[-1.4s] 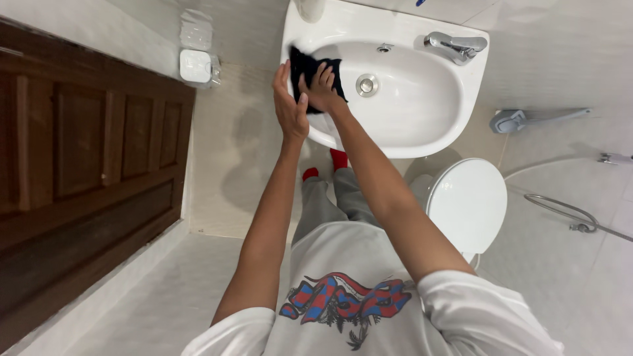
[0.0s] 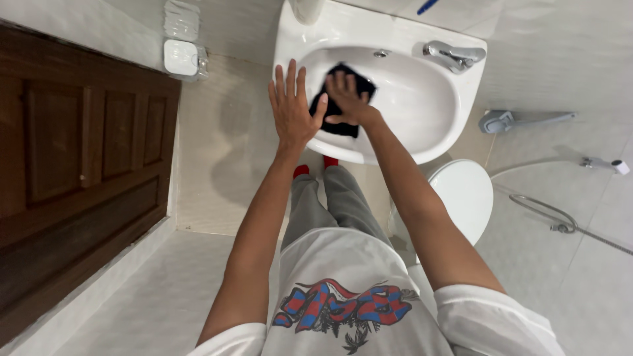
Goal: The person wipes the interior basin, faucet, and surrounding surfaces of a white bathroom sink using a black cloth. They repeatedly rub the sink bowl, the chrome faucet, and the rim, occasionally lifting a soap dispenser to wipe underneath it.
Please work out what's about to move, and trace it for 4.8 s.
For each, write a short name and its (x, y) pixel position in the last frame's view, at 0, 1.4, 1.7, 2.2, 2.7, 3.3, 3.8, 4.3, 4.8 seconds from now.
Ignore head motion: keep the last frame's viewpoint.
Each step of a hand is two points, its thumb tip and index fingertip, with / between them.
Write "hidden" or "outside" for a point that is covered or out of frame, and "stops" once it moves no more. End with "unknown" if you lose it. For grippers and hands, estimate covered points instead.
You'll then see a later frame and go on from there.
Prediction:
black cloth: (343, 99) (381, 112) (368, 97) (385, 118) (394, 72) (390, 122) (349, 105) (385, 118) (343, 121)
left hand: (323, 96)/(303, 70) (352, 114)/(348, 76) (367, 121)/(366, 87) (377, 121)/(375, 85) (376, 158)/(364, 117) (382, 166)/(382, 125) (369, 150)/(362, 113) (369, 134)/(370, 98) (343, 137)/(335, 104)
right hand: (328, 124)/(331, 79) (375, 141)/(366, 99) (349, 127)/(346, 83) (369, 139)/(372, 119) (398, 93)/(369, 79) (381, 144)/(379, 125) (330, 126)/(331, 98) (367, 139)/(372, 110) (326, 136)/(324, 114)

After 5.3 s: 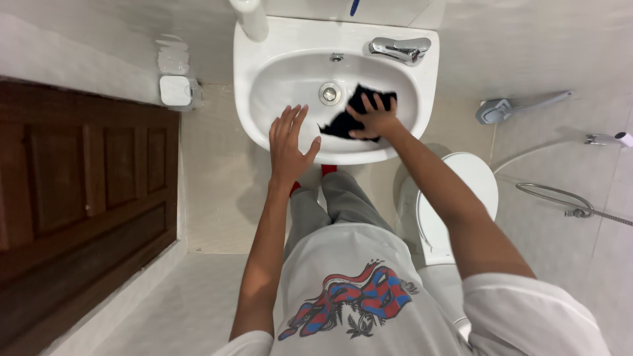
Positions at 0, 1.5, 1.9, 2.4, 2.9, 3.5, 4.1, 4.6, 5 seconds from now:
black cloth: (360, 115) (305, 93) (292, 115) (299, 66) (310, 124) (303, 99) (321, 83) (332, 43) (323, 38)
left hand: (318, 138)/(305, 108) (273, 154)/(246, 132) (274, 156)/(247, 132) (260, 168)/(233, 146) (288, 140)/(268, 114) (293, 103)/(271, 82) (287, 106)/(270, 84) (280, 107)/(267, 84) (280, 105)/(267, 81)
right hand: (351, 137)/(349, 110) (282, 103)/(306, 74) (268, 115)/(290, 104) (308, 39)/(295, 51) (304, 133)/(307, 123) (293, 119)/(289, 93) (321, 79)/(333, 70) (313, 66)/(323, 28) (307, 70)/(308, 24)

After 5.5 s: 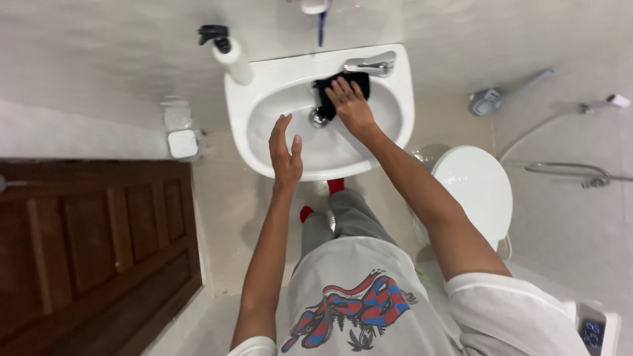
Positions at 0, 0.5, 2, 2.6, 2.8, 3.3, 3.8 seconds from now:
black cloth: (341, 93) (399, 90) (358, 134) (332, 153) (341, 157) (358, 155) (305, 156)
left hand: (298, 134)/(290, 115) (346, 135)/(340, 116) (338, 179)/(324, 170) (330, 189)/(318, 185) (342, 164)/(330, 164) (362, 148)/(348, 163) (314, 153)/(288, 164)
right hand: (344, 104)/(329, 87) (398, 104)/(418, 71) (357, 155)/(349, 135) (326, 146)/(312, 134) (340, 150)/(325, 140) (367, 132)/(358, 130) (323, 95)/(321, 69)

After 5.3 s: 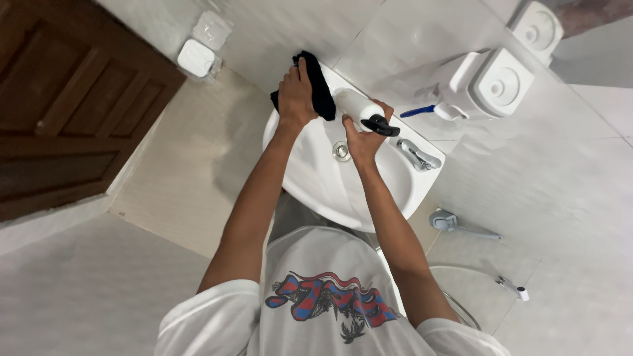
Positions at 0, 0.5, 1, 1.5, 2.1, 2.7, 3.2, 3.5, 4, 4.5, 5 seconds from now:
black cloth: (308, 87) (303, 88) (299, 102) (298, 106) (307, 95) (302, 91) (305, 89) (286, 116) (299, 110) (298, 127) (299, 125)
white spray bottle with black trigger: (362, 110) (363, 115) (357, 121) (348, 89) (367, 95) (359, 98) (354, 84) (340, 72) (340, 78) (342, 67) (336, 82)
left hand: (316, 116)/(299, 60) (310, 114)/(299, 58) (306, 122)/(293, 82) (303, 119)/(291, 94) (324, 121)/(308, 62) (310, 115)/(307, 68) (315, 112)/(298, 60) (293, 126)/(277, 105) (305, 120)/(288, 84) (303, 141)/(290, 113) (309, 140)/(291, 108)
right hand: (345, 116)/(371, 102) (345, 120)/(369, 103) (339, 123)/(362, 106) (329, 96)/(345, 82) (341, 101)/(361, 91) (337, 103)/(360, 87) (329, 77)/(351, 68) (315, 74)/(342, 60) (322, 98)/(351, 95) (323, 92)/(354, 93) (323, 118)/(356, 108)

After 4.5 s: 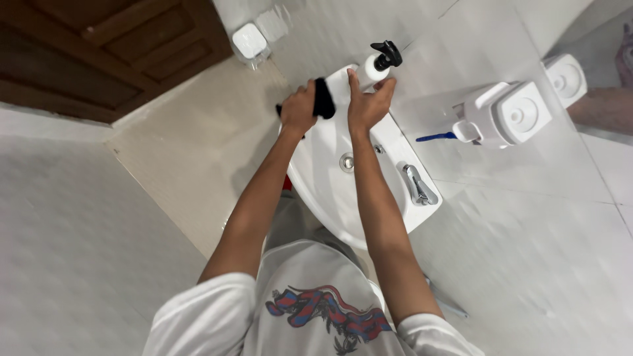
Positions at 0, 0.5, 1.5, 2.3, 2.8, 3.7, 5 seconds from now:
black cloth: (313, 103) (314, 99) (278, 157) (291, 205) (301, 166) (278, 178) (296, 176)
white spray bottle with black trigger: (374, 68) (364, 81) stops
left hand: (312, 119)/(311, 86) (318, 118)/(314, 81) (280, 168)/(268, 155) (294, 196)/(281, 198) (314, 171)/(301, 152) (281, 178)/(258, 166) (306, 181)/(291, 162)
right hand: (348, 72)/(376, 84) (338, 96)/(372, 99) (320, 163)/(326, 165) (312, 172)/(318, 164) (317, 173)/(323, 175) (313, 176)/(317, 181) (317, 170)/(319, 175)

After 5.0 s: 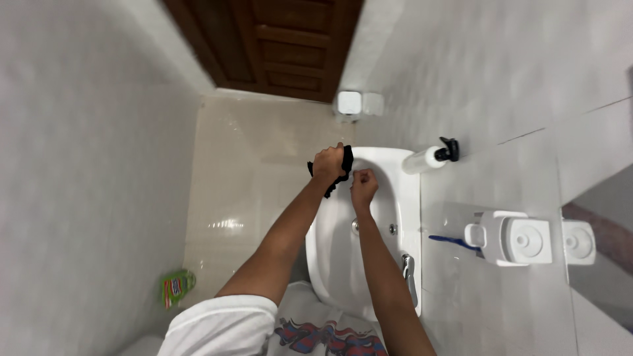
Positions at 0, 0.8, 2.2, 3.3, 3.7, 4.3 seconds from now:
black cloth: (336, 167) (319, 153) (329, 167) (335, 149) (324, 157) (329, 172)
left hand: (343, 174)/(338, 154) (323, 155)/(310, 144) (337, 168)/(323, 159) (335, 154)/(327, 139) (328, 170)/(314, 148) (335, 181)/(318, 160)

